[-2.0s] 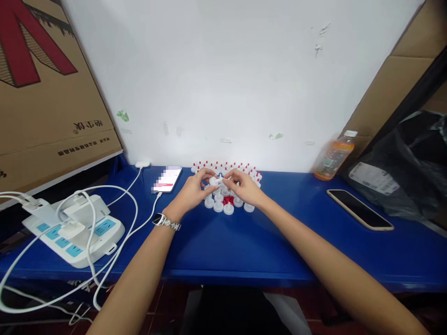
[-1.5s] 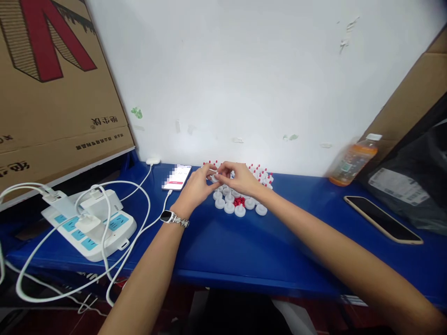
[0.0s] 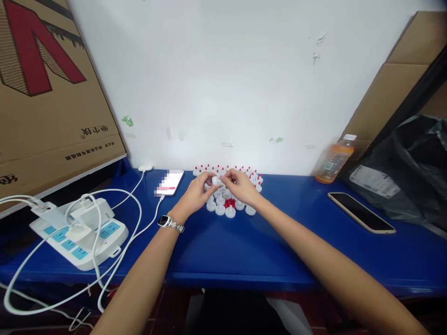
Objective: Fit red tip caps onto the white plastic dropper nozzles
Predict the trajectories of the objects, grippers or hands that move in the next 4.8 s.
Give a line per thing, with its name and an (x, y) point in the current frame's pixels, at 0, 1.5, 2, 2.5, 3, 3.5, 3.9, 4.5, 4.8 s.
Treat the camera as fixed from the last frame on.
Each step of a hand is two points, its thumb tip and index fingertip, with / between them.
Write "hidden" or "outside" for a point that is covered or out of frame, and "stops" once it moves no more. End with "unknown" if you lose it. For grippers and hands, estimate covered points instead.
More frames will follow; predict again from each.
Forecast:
white dropper nozzle: hidden hidden hidden (207, 171) (222, 183) (213, 180) (217, 181) (209, 177) hidden
left hand: (219, 185)/(218, 178) (215, 181)/(210, 173) (201, 181)/(201, 183) (202, 185)/(202, 185) (226, 187)/(228, 181) (216, 179)/(218, 180) (223, 188)/(218, 171) (204, 190)/(203, 188) (205, 189)/(204, 187)
right hand: (221, 177)/(225, 183) (216, 170)/(218, 171) (213, 176)/(213, 176) (207, 168)/(208, 168) (227, 177)/(230, 188) (232, 188)/(242, 195) (222, 179)/(223, 181) (209, 175)/(208, 176) (216, 169)/(217, 167)

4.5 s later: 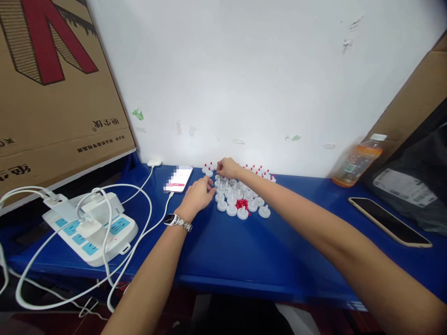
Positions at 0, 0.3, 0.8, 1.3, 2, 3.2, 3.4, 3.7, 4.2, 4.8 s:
white dropper nozzle: hidden (227, 167) (231, 178) (241, 184) (232, 183) hidden hidden hidden hidden hidden
white dropper nozzle: hidden hidden hidden hidden hidden (225, 168) (231, 180) (239, 182) (232, 179) (236, 183)
left hand: (214, 188)/(213, 186) (216, 187)/(215, 185) (234, 185)/(230, 172) (242, 188)/(243, 180) (239, 189)/(234, 176) (224, 183)/(219, 174) (236, 186)/(233, 175) (243, 188)/(243, 179) (228, 170)/(233, 187) (241, 187)/(237, 180)
right hand: (219, 172)/(218, 173) (227, 167)/(227, 164) (235, 172)/(236, 174) (249, 173)/(257, 186) (237, 177)/(238, 180) (225, 165)/(225, 166) (234, 173)/(241, 181) (243, 174)/(251, 187) (247, 172)/(252, 186) (243, 182)/(242, 184)

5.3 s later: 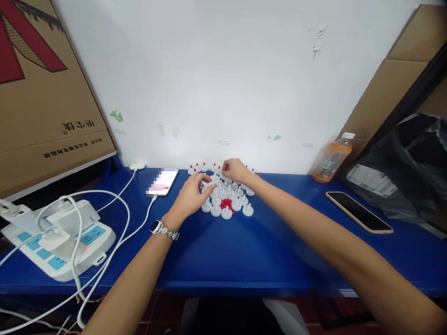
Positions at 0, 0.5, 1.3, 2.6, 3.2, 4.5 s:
white dropper nozzle: hidden hidden (203, 168) (215, 182) (225, 175) hidden
left hand: (215, 184)/(212, 182) (208, 186)/(206, 186) (201, 186)/(201, 186) (219, 185)/(220, 178) (215, 185)/(209, 172) (193, 191)/(198, 188)
right hand: (226, 173)/(223, 173) (220, 177)/(217, 177) (205, 165)/(206, 163) (227, 195)/(233, 197) (225, 174)/(223, 173) (215, 174)/(213, 172)

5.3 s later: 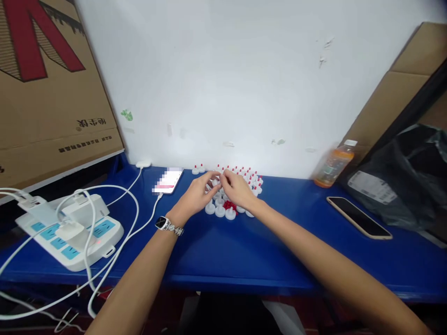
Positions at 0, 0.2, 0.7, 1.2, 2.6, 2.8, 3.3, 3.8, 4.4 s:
white dropper nozzle: (217, 181) (227, 185) (221, 183) (219, 183) (216, 177) (218, 176) hidden hidden hidden
left hand: (221, 185)/(223, 177) (232, 190)/(233, 183) (215, 173)/(223, 184) (224, 186)/(223, 179) (211, 190)/(208, 191) stops
right hand: (221, 176)/(222, 184) (232, 178)/(234, 191) (238, 174)/(242, 190) (234, 186)/(235, 188) (221, 177)/(217, 175) (218, 174)/(217, 173) (215, 178)/(218, 175) (216, 176)/(214, 176) (216, 181)/(217, 180)

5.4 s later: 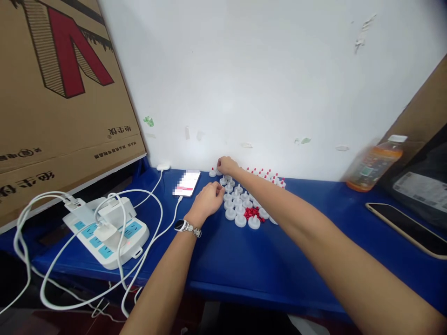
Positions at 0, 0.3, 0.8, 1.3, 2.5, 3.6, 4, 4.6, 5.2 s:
white dropper nozzle: (219, 171) (228, 171) (256, 192) (258, 191) (246, 191) (247, 190) (248, 193) (240, 174) (235, 175)
red tip cap: (219, 165) (227, 164) (262, 188) (264, 187) (259, 210) hidden hidden hidden hidden
left hand: (224, 188)/(223, 191) (225, 184)/(221, 177) (258, 198)/(256, 188) (259, 194)/(259, 186) (250, 194)/(248, 187) (251, 192)/(248, 186) (251, 198)/(249, 185) (235, 190)/(234, 188) (230, 193)/(234, 193)
right hand: (220, 170)/(218, 167) (227, 165)/(227, 165) (258, 186)/(264, 196) (258, 180)/(260, 196) (260, 213)/(257, 214) (264, 209)/(258, 210) (258, 208)/(254, 201) (241, 173)/(239, 173) (232, 174)/(237, 174)

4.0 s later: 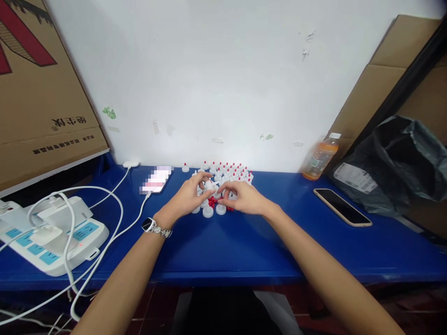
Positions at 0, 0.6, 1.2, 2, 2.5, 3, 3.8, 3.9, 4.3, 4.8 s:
white dropper nozzle: (210, 186) (209, 169) (206, 171) hidden hidden hidden hidden hidden hidden hidden
white dropper nozzle: (186, 168) (186, 168) (186, 168) (200, 167) (216, 183) (216, 177) (203, 177) (203, 179) (203, 168) (202, 172)
red tip cap: (186, 164) (186, 164) (186, 164) (200, 161) (221, 179) (221, 177) (212, 196) hidden hidden hidden
left hand: (215, 191)/(214, 179) (202, 185)/(201, 183) (198, 188)/(202, 188) (194, 179)/(194, 169) (219, 189)/(218, 178) (217, 182)/(216, 176) (206, 180)/(204, 172) (208, 182)/(206, 174) (203, 179)/(200, 171) (197, 182)/(200, 183)
right hand: (221, 199)/(219, 194) (211, 168)/(210, 169) (203, 170)/(209, 170) (198, 162)/(198, 163) (219, 176)/(226, 186) (218, 172)/(227, 187) (212, 196)/(218, 200) (212, 191)/(215, 195) (204, 162)/(208, 164) (203, 172)/(201, 171)

